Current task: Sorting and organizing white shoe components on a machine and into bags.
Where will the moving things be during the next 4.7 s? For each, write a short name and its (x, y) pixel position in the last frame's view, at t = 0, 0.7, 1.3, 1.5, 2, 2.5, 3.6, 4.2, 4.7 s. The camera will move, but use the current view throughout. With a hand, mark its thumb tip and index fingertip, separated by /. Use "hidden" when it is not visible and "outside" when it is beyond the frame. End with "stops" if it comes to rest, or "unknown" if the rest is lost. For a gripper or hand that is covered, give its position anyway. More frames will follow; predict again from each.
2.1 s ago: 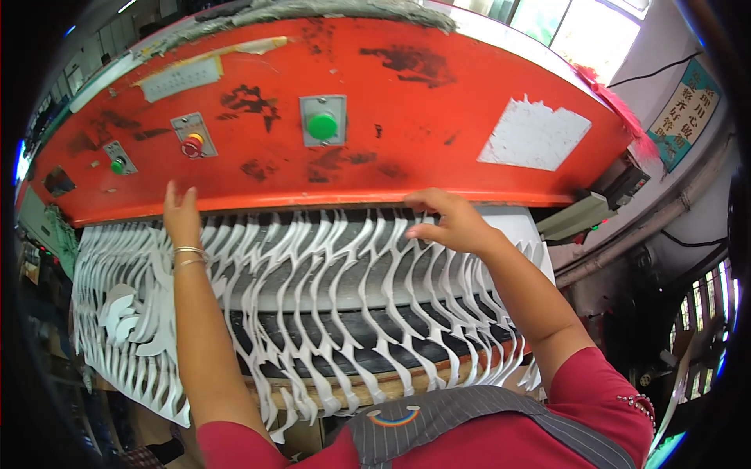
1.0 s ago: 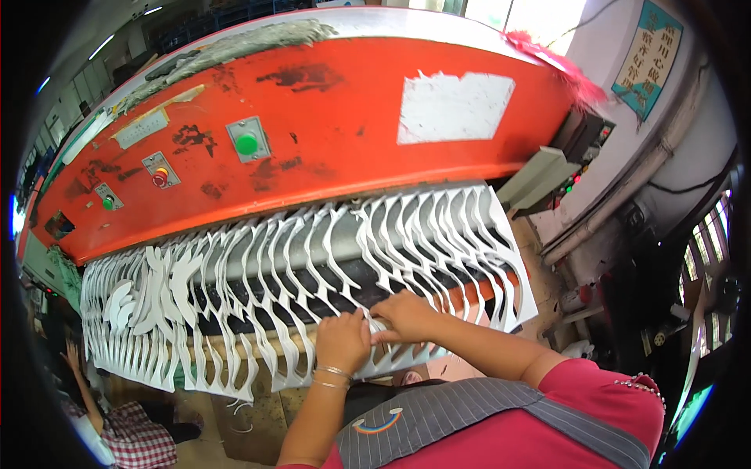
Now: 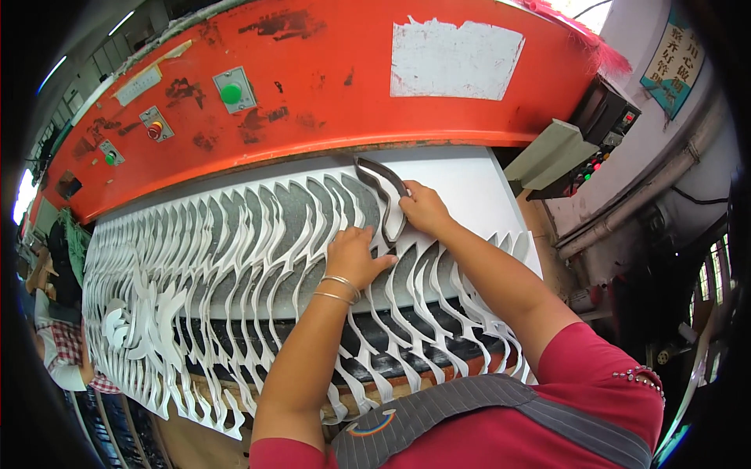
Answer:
curved steel cutting die: (385, 197) (379, 193) (357, 151) (357, 151) hidden hidden (376, 296) (375, 258) (357, 261)
white sheet with curved cutouts: (287, 281) (287, 281) (287, 281) (287, 281) (287, 281) (288, 285) (293, 236) stops
large grey sliding cutting board: (293, 281) (293, 281) (293, 281) (293, 281) (293, 281) (296, 247) stops
left hand: (389, 257)/(371, 232) (392, 251)/(379, 231) (187, 176)/(174, 174) (131, 191)/(112, 197) (200, 262)/(203, 259) (348, 331)/(347, 320) (377, 324)/(345, 259) (393, 281)/(362, 232) (369, 278)/(340, 253)
right hand: (402, 200)/(400, 189) (405, 199)/(404, 187) (359, 176)/(373, 165) (253, 154)/(276, 132) (306, 255)/(325, 249) (360, 355)/(365, 328) (400, 311)/(366, 281) (386, 274)/(380, 233) (379, 256)/(375, 244)

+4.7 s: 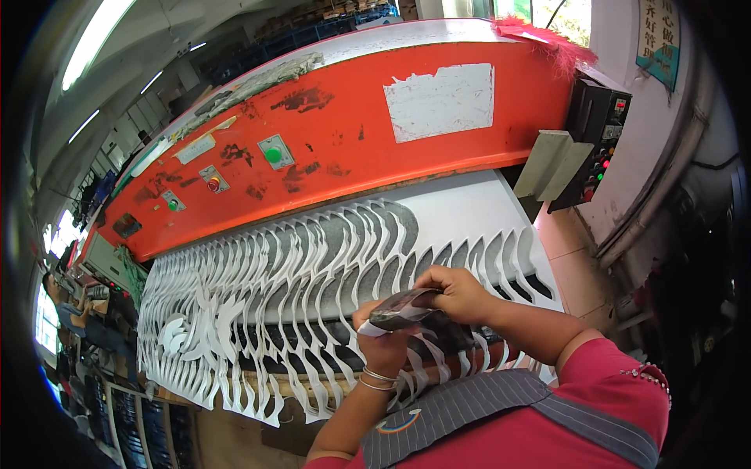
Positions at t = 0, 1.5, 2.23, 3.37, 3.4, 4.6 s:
curved steel cutting die: (402, 311) (426, 217) (421, 210) hidden hidden (467, 230)
white sheet with curved cutouts: (323, 291) (323, 291) (323, 291) (336, 303) (337, 300) (361, 298)
large grey sliding cutting board: (329, 295) (329, 295) (329, 295) (341, 262) (342, 260) (366, 315)
curved white shoe pieces: (373, 328) (234, 343) stops
left hand: (417, 324)/(384, 306) (433, 260)/(418, 246) (288, 208)/(278, 203) (394, 348)/(383, 352) (395, 346)/(384, 350) (472, 296)/(448, 287)
right hand: (423, 301)/(416, 291) (443, 245)/(441, 226) (431, 225)/(426, 194) (412, 344)/(417, 322) (411, 344)/(416, 320) (478, 226)/(472, 222)

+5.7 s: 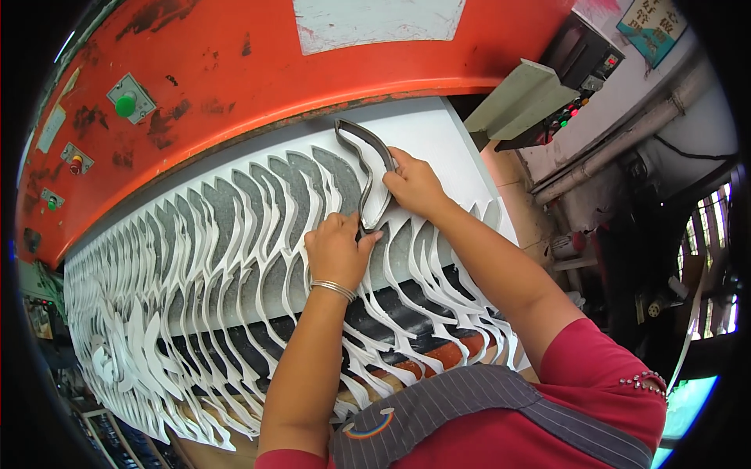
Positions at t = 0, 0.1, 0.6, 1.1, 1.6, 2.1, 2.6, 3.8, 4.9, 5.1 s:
curved steel cutting die: (373, 170) (373, 168) (372, 164) (357, 168) (357, 168) (357, 168) (357, 168) (416, 209) (443, 151) (444, 156)
white sheet with curved cutouts: (268, 270) (268, 270) (254, 270) (212, 307) (212, 307) (292, 269) (240, 321) (288, 229) stops
large grey sliding cutting board: (276, 287) (276, 287) (269, 276) (195, 281) (195, 281) (265, 228) (244, 287) (286, 241) stops
curved white shoe pieces: hidden hidden hidden hidden hidden hidden hidden (460, 305) (169, 342) (169, 342)
left hand: (377, 239)/(355, 218) (379, 236)/(358, 218) (377, 226)/(352, 203) (53, 276)/(51, 287) (88, 299)/(87, 290) (314, 358)/(298, 337) (370, 427)/(338, 403) (487, 388)/(433, 363) (223, 240)/(196, 227) (377, 197)/(359, 174)
right hand: (388, 176)/(384, 154) (390, 175)/(385, 150) (380, 161)/(379, 137) (140, 270)/(143, 208) (152, 288)/(153, 254) (326, 370)/(317, 353) (388, 245)/(361, 228) (463, 305)/(443, 239) (468, 195)/(470, 181) (461, 207)/(468, 187)

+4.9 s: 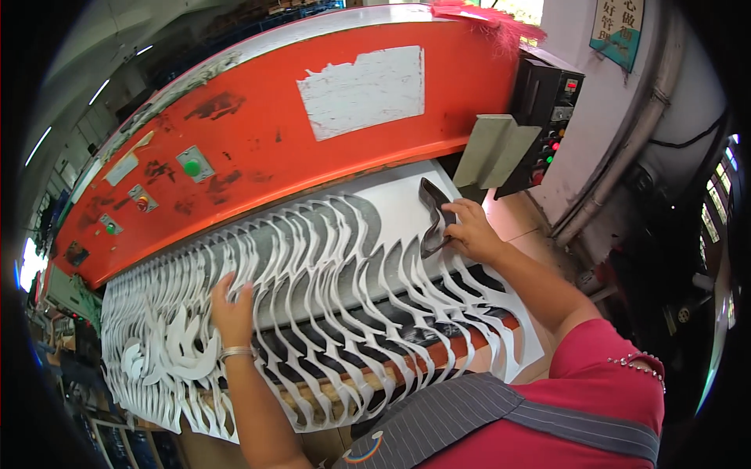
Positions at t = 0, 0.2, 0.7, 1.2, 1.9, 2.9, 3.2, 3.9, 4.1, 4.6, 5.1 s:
curved steel cutting die: (437, 217) (438, 221) (396, 207) (394, 210) hidden hidden hidden (409, 234) (429, 224) stops
white sheet with curved cutouts: (299, 287) (299, 287) (299, 287) (299, 287) (299, 287) (289, 306) (298, 304) (336, 324) stops
large grey sliding cutting board: (311, 293) (311, 293) (311, 293) (311, 293) (311, 293) (282, 277) (292, 279) (317, 343) stops
left hand: (246, 289)/(226, 277) (366, 259)/(352, 242) (400, 256)/(382, 238) (398, 256)/(385, 241) (138, 244)/(129, 244) (335, 359)/(330, 356) (339, 361)/(332, 365) (346, 383)/(337, 385) (406, 355)/(399, 350) (412, 343)/(412, 338) (413, 341)/(410, 338)
right hand: (449, 250)/(447, 237) (445, 263)/(450, 243) (409, 235)/(405, 216) (409, 239)/(403, 219) (312, 254)/(301, 217) (363, 377)/(353, 349) (372, 383)/(362, 362) (425, 239)/(420, 236) (445, 229)/(444, 216) (568, 128)/(577, 123) (565, 123)/(569, 117)

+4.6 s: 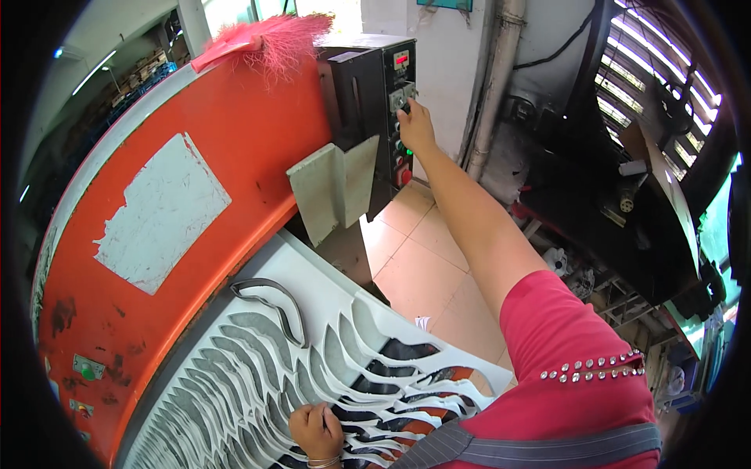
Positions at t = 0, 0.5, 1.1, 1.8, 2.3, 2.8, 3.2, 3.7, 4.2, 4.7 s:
curved steel cutting die: (278, 304) (278, 304) (278, 304) (277, 307) (279, 307) (282, 314) (282, 314) (282, 314) (282, 314) (377, 431)
white sheet with curved cutouts: (276, 393) (276, 393) (276, 393) (276, 393) (249, 431) outside outside outside outside (290, 466)
large grey sliding cutting board: (282, 399) (282, 399) (282, 399) (282, 399) (245, 442) hidden hidden outside outside outside
left hand: (327, 412)/(324, 408) (325, 412)/(322, 410) (310, 365)/(283, 350) (318, 356)/(293, 345) (313, 351)/(286, 339) unknown
right hand: (398, 109)/(410, 98) (396, 103)/(400, 94) (320, 323)/(299, 293) (319, 345)/(303, 321) (316, 336)/(297, 315) (229, 468)/(195, 439) unknown

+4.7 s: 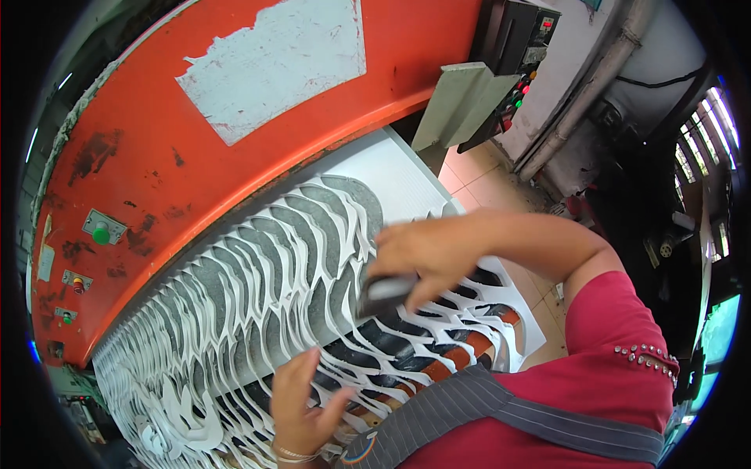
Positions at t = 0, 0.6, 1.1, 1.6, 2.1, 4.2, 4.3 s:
curved steel cutting die: (385, 293) (357, 332) (327, 357) (361, 260) (382, 178) hidden hidden
white sheet with curved cutouts: (276, 317) (276, 317) (276, 317) (276, 317) (276, 317) (271, 355) (271, 356)
large grey sliding cutting board: (279, 331) (279, 331) (279, 331) (279, 331) (279, 331) (253, 286) (253, 286)
curved white shoe pieces: hidden hidden (306, 371) (193, 396) (182, 364) stops
left hand: (356, 395)/(314, 355) (383, 341)/(329, 317) (338, 397)/(297, 331) (146, 373)/(146, 366) (380, 246)/(361, 217) (302, 402)/(294, 396) (302, 400)/(295, 396)
right hand: (417, 307)/(376, 280) (391, 343)/(363, 300) (363, 357)/(339, 337) (394, 284)/(377, 251) (409, 221)/(407, 196) (213, 376)/(204, 354) (224, 377)/(216, 355)

